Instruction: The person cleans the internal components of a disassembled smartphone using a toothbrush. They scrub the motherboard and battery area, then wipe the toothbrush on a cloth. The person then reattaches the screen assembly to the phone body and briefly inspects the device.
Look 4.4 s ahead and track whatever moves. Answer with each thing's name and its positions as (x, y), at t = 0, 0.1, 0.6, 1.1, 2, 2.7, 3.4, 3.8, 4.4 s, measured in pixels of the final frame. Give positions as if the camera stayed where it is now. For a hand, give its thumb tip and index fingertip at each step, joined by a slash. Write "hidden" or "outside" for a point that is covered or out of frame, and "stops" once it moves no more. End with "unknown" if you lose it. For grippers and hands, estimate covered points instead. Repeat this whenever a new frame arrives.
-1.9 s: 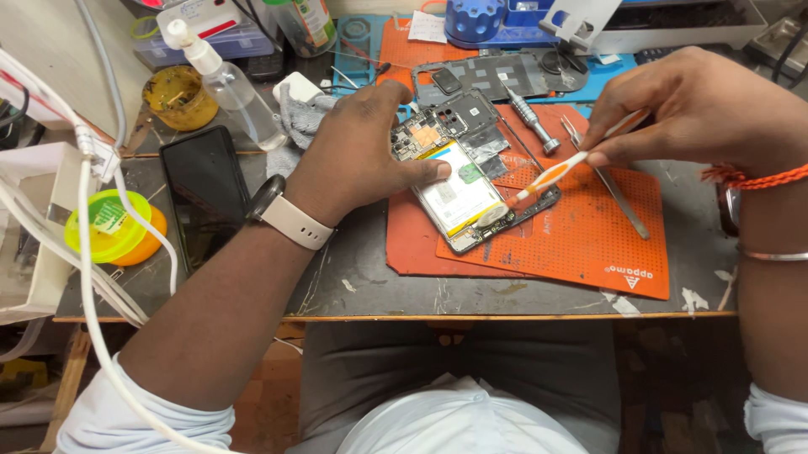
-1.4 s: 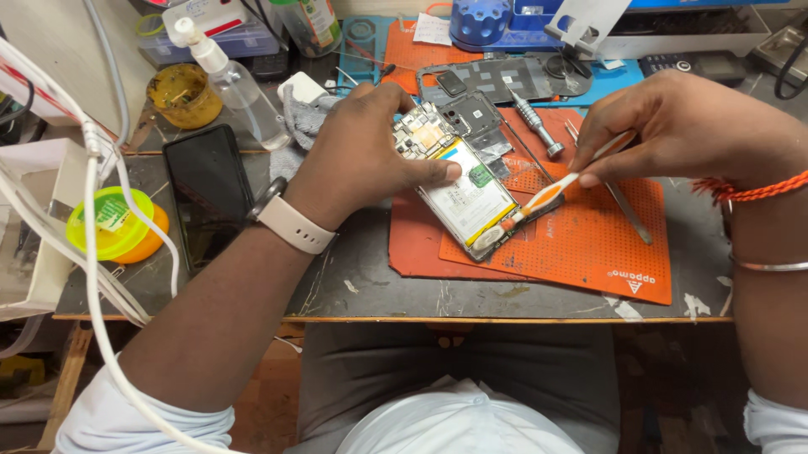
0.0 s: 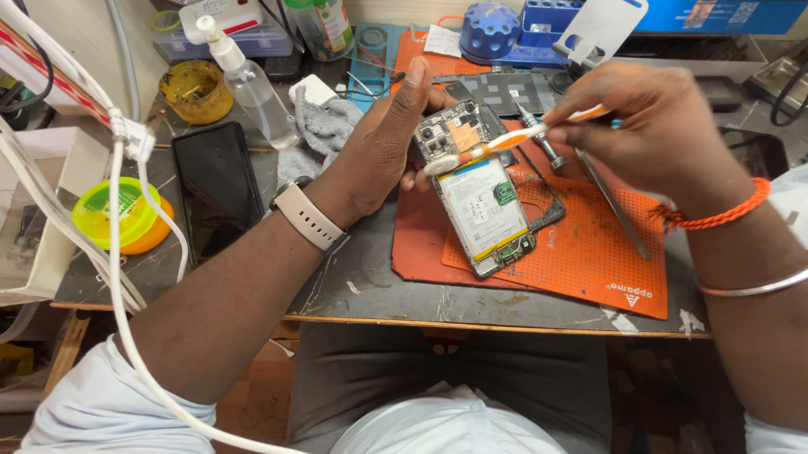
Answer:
orange and white toothbrush: (521, 135) (539, 126) (517, 131) (522, 125) (564, 120) (562, 117) (555, 116) (541, 109) (527, 108)
left hand: (412, 64)/(465, 120) (410, 68)/(465, 120) (418, 69)/(470, 116) (423, 75)/(468, 112) (461, 182)/(466, 110) (466, 181)/(474, 105) (468, 182)/(479, 103) (466, 183)/(477, 104) (467, 184)/(473, 62)
right hand: (556, 137)/(556, 120) (561, 123)/(564, 108) (554, 129)/(555, 115) (552, 129)/(555, 111) (586, 122)/(585, 104) (582, 118)/(583, 100) (586, 118)/(589, 100) (573, 118)/(575, 97) (564, 118)/(566, 95)

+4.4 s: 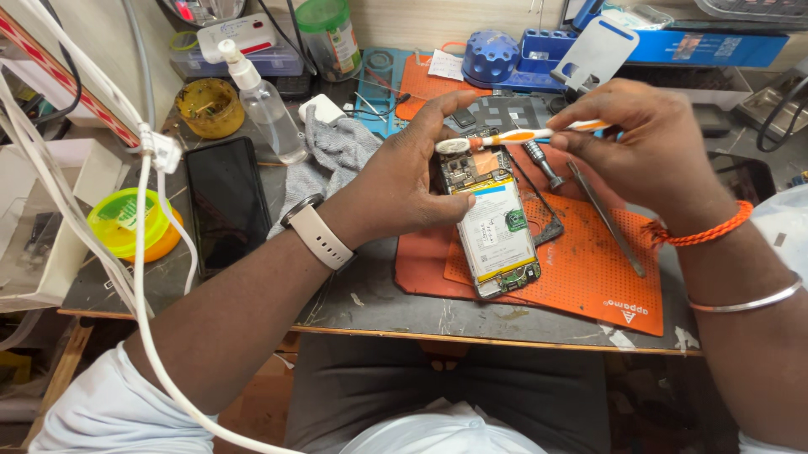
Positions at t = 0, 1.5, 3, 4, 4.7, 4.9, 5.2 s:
orange and white toothbrush: (528, 135) (536, 156) (552, 146) (558, 148) (537, 138) (552, 123) (540, 128)
left hand: (472, 204)/(479, 92) (465, 202)/(475, 98) (464, 205)/(473, 98) (464, 204)/(473, 99) (470, 203)/(480, 93) (465, 200)/(471, 87) (471, 202)/(466, 71)
right hand: (562, 145)/(564, 124) (567, 162)/(564, 140) (573, 152)/(572, 129) (582, 151)/(580, 134) (566, 143)/(570, 125) (576, 128)/(580, 109) (563, 133)/(564, 113)

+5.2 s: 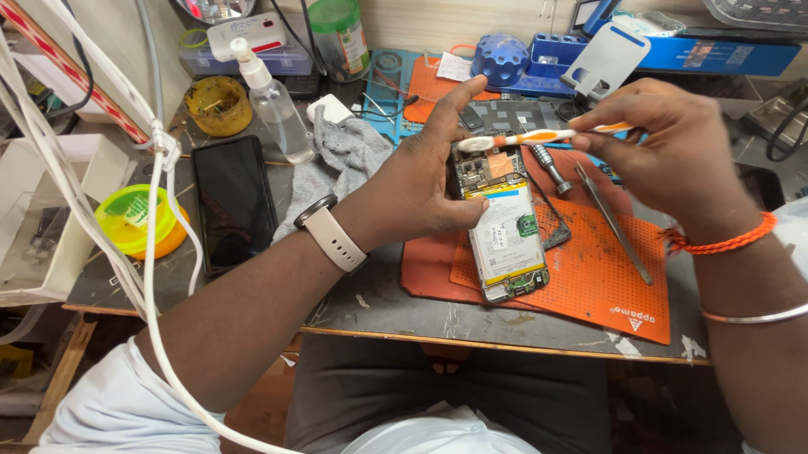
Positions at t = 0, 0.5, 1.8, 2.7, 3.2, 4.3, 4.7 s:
orange and white toothbrush: (552, 135) (565, 128) (572, 151) (562, 156) (573, 156) (567, 146) (576, 132)
right hand: (575, 140)/(576, 120) (587, 133)/(591, 117) (593, 155)/(590, 136) (589, 163)/(585, 142) (598, 160)/(598, 139) (592, 153)/(591, 133) (596, 140)/(597, 119)

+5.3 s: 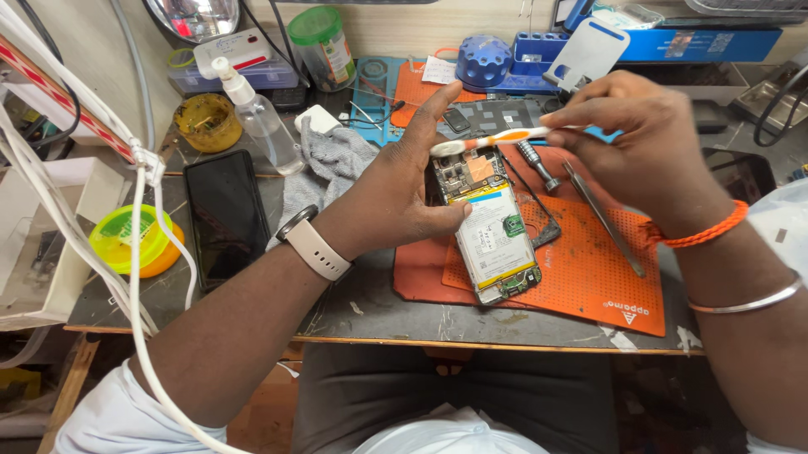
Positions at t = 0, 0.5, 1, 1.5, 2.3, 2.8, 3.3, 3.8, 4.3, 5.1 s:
orange and white toothbrush: (524, 134) (547, 131) (529, 159) (528, 154) (539, 155) (556, 152) (591, 119) (574, 142) (562, 139) (539, 132)
left hand: (463, 211)/(456, 84) (462, 211)/(440, 75) (464, 212)/(444, 75) (461, 210)/(443, 73) (461, 211)/(446, 74) (461, 213)/(447, 79) (464, 211)/(448, 81) (467, 210)/(452, 78) stops
right hand: (556, 141)/(553, 119) (571, 137)/(569, 117) (561, 162)/(555, 145) (555, 160)/(550, 140) (571, 160)/(564, 138) (581, 154)/(576, 134) (622, 108)/(628, 103) (600, 139)/(591, 132) (585, 132)/(578, 129) (571, 132)/(568, 121)

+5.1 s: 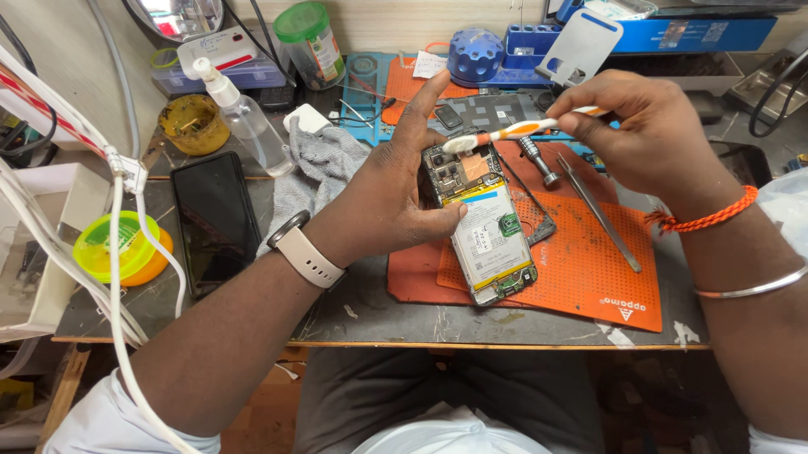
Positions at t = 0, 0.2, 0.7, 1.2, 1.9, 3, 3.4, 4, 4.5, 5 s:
orange and white toothbrush: (534, 126) (542, 123) (527, 128) (518, 126) (530, 130) (560, 104) (582, 88) (533, 131) stops
opened smartphone with exposed battery: (480, 221) (482, 222) (484, 223) (483, 220) (483, 222) (478, 221) (481, 224) (488, 224) (481, 216) (496, 161)
left hand: (461, 211)/(441, 70) (461, 214)/(437, 72) (465, 213)/(426, 64) (461, 212)/(418, 62) (459, 213)/(420, 66) (455, 204)/(416, 61) (463, 200)/(421, 62) (456, 203)/(432, 66) (449, 186)/(425, 84) (480, 191)/(489, 172)
right hand: (566, 126)/(563, 114) (563, 120)/(558, 112) (552, 126)/(547, 117) (554, 127)/(550, 117) (565, 133)/(563, 124) (593, 100)/(586, 99) (616, 87)/(617, 81) (531, 172)/(519, 146) (508, 212)/(478, 159) (539, 161)/(507, 111)

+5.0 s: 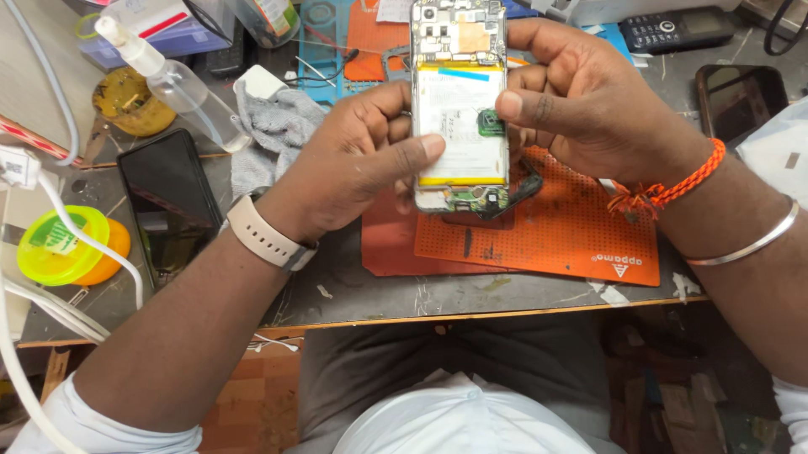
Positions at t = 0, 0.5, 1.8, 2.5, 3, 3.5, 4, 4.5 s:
opened smartphone with exposed battery: (460, 107) (436, 83) (409, 82) (406, 82) (406, 88) (406, 82) (397, 77) (390, 78)
left hand: (440, 145)/(453, 121) (418, 126)/(436, 88) (424, 135)/(432, 112) (422, 134)/(433, 111) (423, 135)/(433, 114) (421, 133)/(433, 113) (409, 119)/(421, 103) (406, 114)/(419, 106)
right hand: (508, 101)/(471, 43) (492, 193)/(441, 50) (438, 155)/(432, 138) (450, 155)/(439, 135) (447, 159)/(436, 132) (444, 159)/(440, 138) (440, 185)/(443, 127) (439, 164)/(433, 135)

